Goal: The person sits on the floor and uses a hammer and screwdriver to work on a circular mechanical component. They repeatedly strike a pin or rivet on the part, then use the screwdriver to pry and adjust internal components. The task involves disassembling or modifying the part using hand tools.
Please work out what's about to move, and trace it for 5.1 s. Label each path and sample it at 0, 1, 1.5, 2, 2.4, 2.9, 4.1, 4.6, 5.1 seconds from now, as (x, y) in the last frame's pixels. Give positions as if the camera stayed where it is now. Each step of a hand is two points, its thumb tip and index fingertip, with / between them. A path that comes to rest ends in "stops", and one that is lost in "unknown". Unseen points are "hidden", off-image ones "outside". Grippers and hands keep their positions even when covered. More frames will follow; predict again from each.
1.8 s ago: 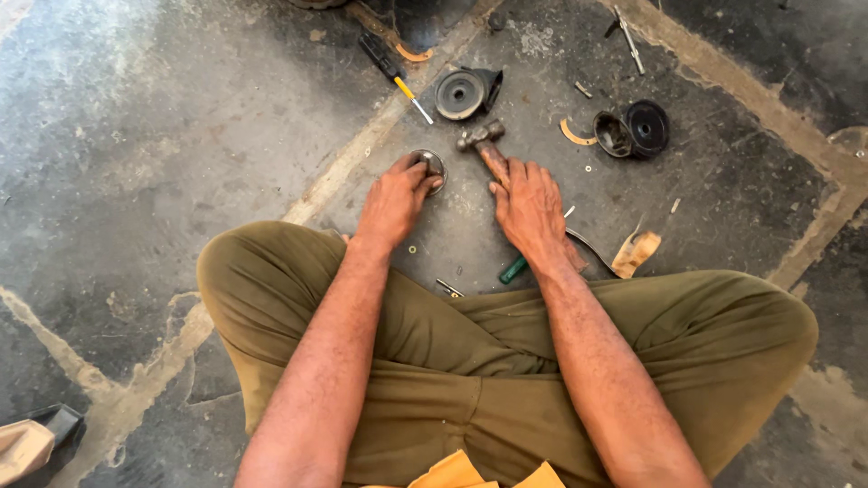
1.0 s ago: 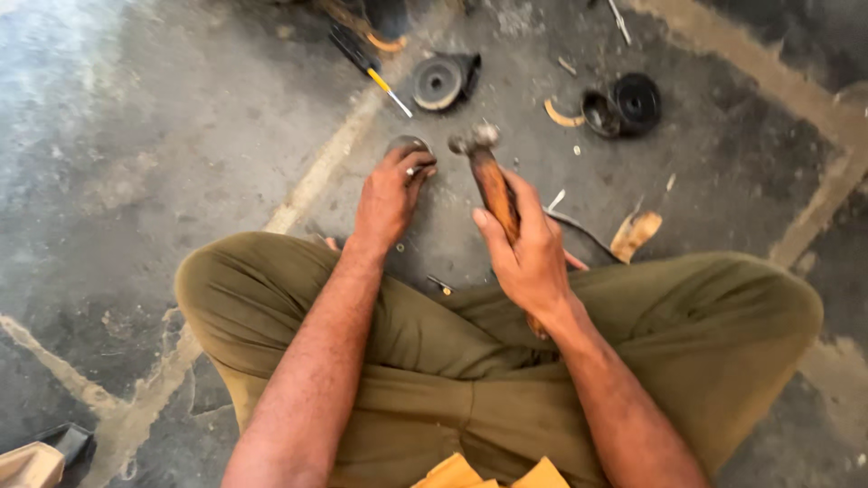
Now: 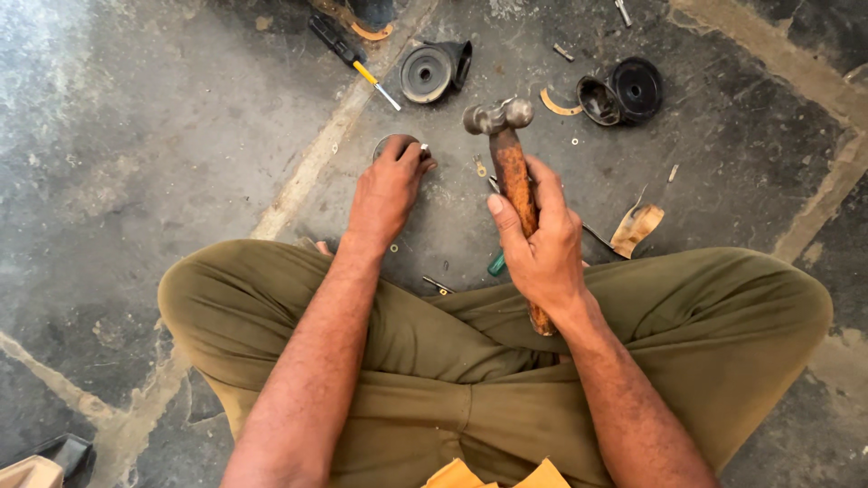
wooden-handled ball-peen hammer: (519, 203) (527, 187) (454, 207) (482, 193) (455, 211) (473, 193) (430, 203) (427, 211) (496, 195)
round metal horn body: (400, 156) (397, 157) (395, 166) (395, 165) (388, 165) (383, 160) (381, 153) (389, 160) (390, 152)
thin steel punch rod: (422, 150) (417, 148) (408, 146) (399, 144) (392, 145) (380, 142) (387, 145) (395, 147) (404, 149)
left hand: (434, 165)/(421, 155) (429, 164)/(418, 160) (423, 163)/(417, 151) (416, 160)/(409, 158) (409, 158)/(396, 157) (405, 161)/(397, 160) (406, 162)/(399, 151) (411, 163)/(406, 158) (418, 164)/(407, 156)
right hand: (494, 199)/(519, 160) (485, 207)/(518, 148) (446, 197)/(454, 131) (455, 196)/(477, 133) (425, 205)/(437, 142) (455, 191)/(476, 137) (416, 200)/(417, 138) (421, 218)/(422, 158) (481, 202)/(514, 139)

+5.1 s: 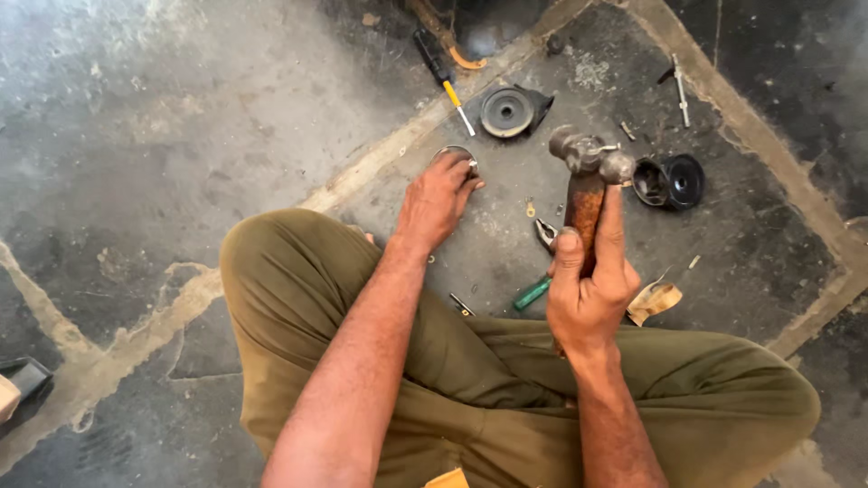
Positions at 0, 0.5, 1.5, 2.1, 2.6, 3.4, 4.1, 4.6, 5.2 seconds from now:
wooden-handled ball-peen hammer: (580, 228) (564, 241) (554, 242) (564, 240) (542, 231) (527, 236) (540, 216) (547, 232) (547, 232)
round metal horn body: (457, 165) (459, 168) (454, 170) (465, 177) (467, 181) (460, 175) (451, 178) (468, 197) (461, 201)
thin steel punch rod: (471, 167) (467, 166) (468, 166) (471, 163) (467, 166) (472, 169) (465, 170) (494, 192) (528, 217)
left hand: (480, 183)/(471, 174) (480, 186)/(471, 177) (475, 191)/(466, 177) (486, 190)/(477, 182) (482, 186)/(479, 183) (477, 187)/(473, 177) (471, 190)/(465, 177) (465, 221)/(481, 179) (469, 201)/(466, 176)
right hand: (566, 230)/(611, 185) (561, 243)/(602, 196) (522, 243)/(565, 197) (562, 220)/(598, 180) (534, 227)/(569, 181) (528, 224)/(559, 173) (528, 218)/(554, 174) (478, 212)/(501, 176) (554, 217)/(568, 214)

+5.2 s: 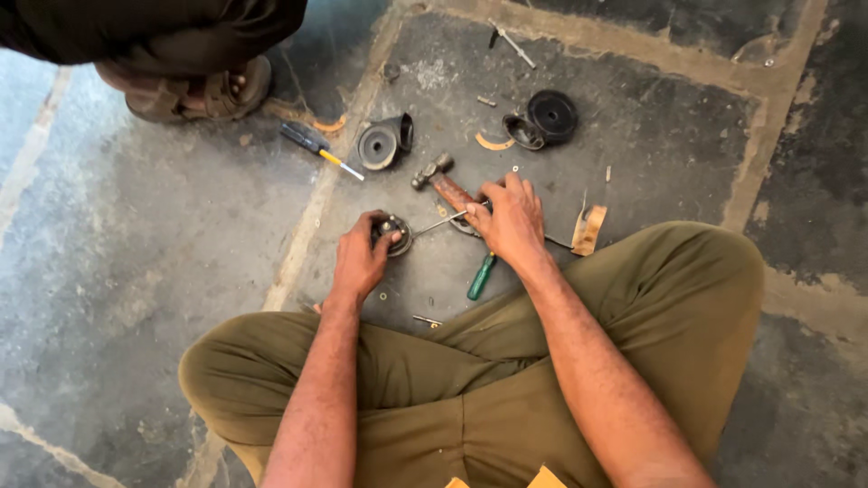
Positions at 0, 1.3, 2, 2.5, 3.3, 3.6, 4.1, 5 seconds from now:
round metal horn body: (391, 236) (393, 211) (430, 227) (389, 199) (408, 197) (394, 210) (328, 200) (349, 204)
thin steel punch rod: (449, 220) (399, 259) (442, 222) (442, 216) (442, 207) (407, 237) (385, 245) (385, 245)
green-handled screwdriver: (486, 267) (486, 267) (486, 267) (486, 267) (486, 267) (486, 267) (486, 267) (404, 234)
left hand: (396, 233)/(384, 214) (392, 217)/(372, 185) (436, 244)/(429, 211) (398, 218)/(375, 177) (402, 208)/(393, 192) (396, 200)/(401, 197) (298, 195)/(318, 186) (329, 193)/(334, 189)
right hand: (470, 207)/(481, 198) (407, 285)/(406, 276) (434, 215)/(441, 209) (438, 231)/(443, 233) (462, 210)/(470, 207) (400, 272)/(400, 268) (416, 285)/(422, 254) (431, 252)/(417, 231)

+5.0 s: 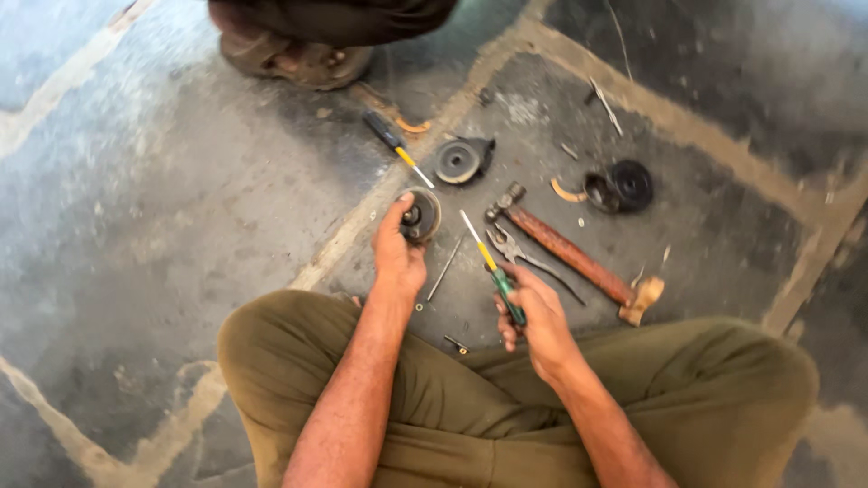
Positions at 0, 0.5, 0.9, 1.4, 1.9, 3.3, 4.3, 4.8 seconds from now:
round metal horn body: (419, 216) (429, 211) (436, 210) (444, 215) (438, 214) (441, 215) (437, 226) (438, 214)
green-handled screwdriver: (494, 268) (485, 253) (486, 253) (486, 252) (515, 259) (487, 256) stops
left hand: (406, 200)/(407, 196) (438, 213)/(430, 196) (447, 218)/(438, 197) (455, 227)/(442, 198) (438, 219)/(437, 198) (409, 183)/(460, 197) (419, 196)/(461, 216) (422, 188)/(441, 188)
right hand: (509, 292)/(492, 266) (496, 273)/(495, 242) (495, 270)/(497, 242) (486, 282)/(498, 246) (519, 269)/(513, 245) (489, 274)/(483, 245) (478, 274)/(476, 257) (490, 267)/(485, 265)

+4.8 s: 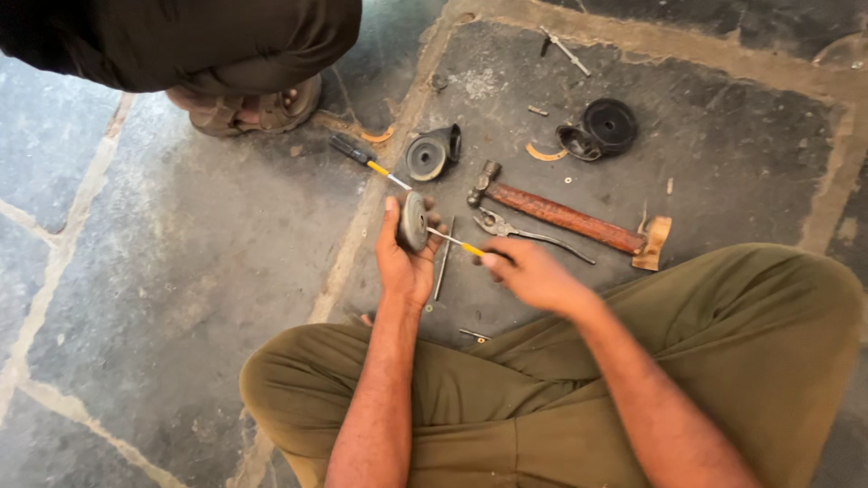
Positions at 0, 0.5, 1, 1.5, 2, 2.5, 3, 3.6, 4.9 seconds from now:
round metal horn body: (414, 222) (451, 228) (468, 229) (391, 238) (430, 270) (445, 264) (455, 263) (457, 263) (446, 268)
thin steel punch rod: (443, 263) (443, 263) (443, 263) (443, 263) (472, 303) (497, 232) (478, 257) (467, 284) (468, 277)
green-handled screwdriver: (477, 252) (506, 230) (523, 224) (506, 345) stops
left hand: (386, 204)/(409, 195) (446, 224)/(441, 203) (490, 237)/(455, 204) (412, 259)/(386, 203) (437, 290)/(437, 249) (448, 283)/(437, 238) (458, 284)/(448, 238) (460, 283)/(449, 238) (473, 290)/(459, 261)
right hand: (484, 257)/(482, 255) (481, 236)/(481, 226) (501, 228)/(499, 228) (500, 287)/(502, 269) (506, 290)/(500, 282) (507, 257)/(501, 231) (485, 264)/(491, 253) (474, 286)/(474, 276) (491, 282)/(472, 272)

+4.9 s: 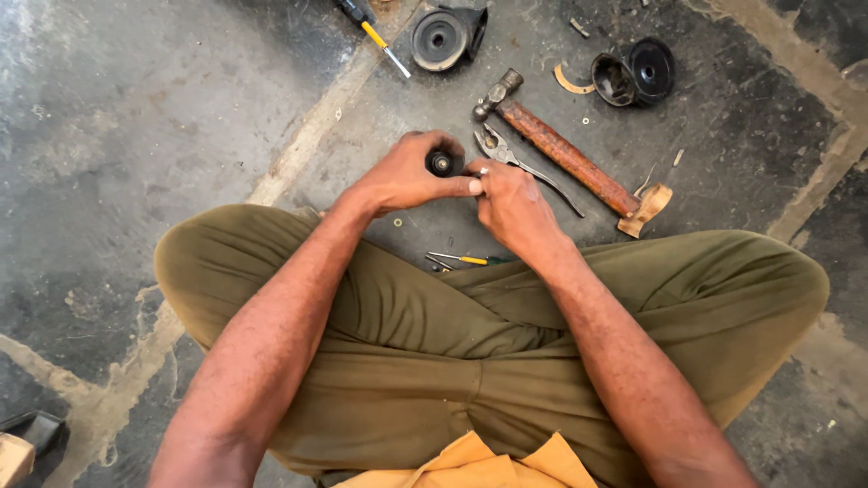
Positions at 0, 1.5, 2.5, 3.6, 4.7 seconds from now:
wooden-handled ball-peen hammer: (564, 153) (545, 124) (527, 154) (512, 162) (549, 152)
thin steel punch rod: (480, 174) (466, 147) (459, 136) (459, 143) (458, 121)
left hand: (474, 192)/(454, 160) (467, 174)/(461, 154) (463, 168)/(458, 162) (460, 170)/(453, 163) (460, 156)/(451, 156)
right hand: (488, 191)/(471, 175) (541, 120)/(552, 89) (511, 177)/(544, 114) (495, 170)/(516, 104) (531, 165)/(572, 112)

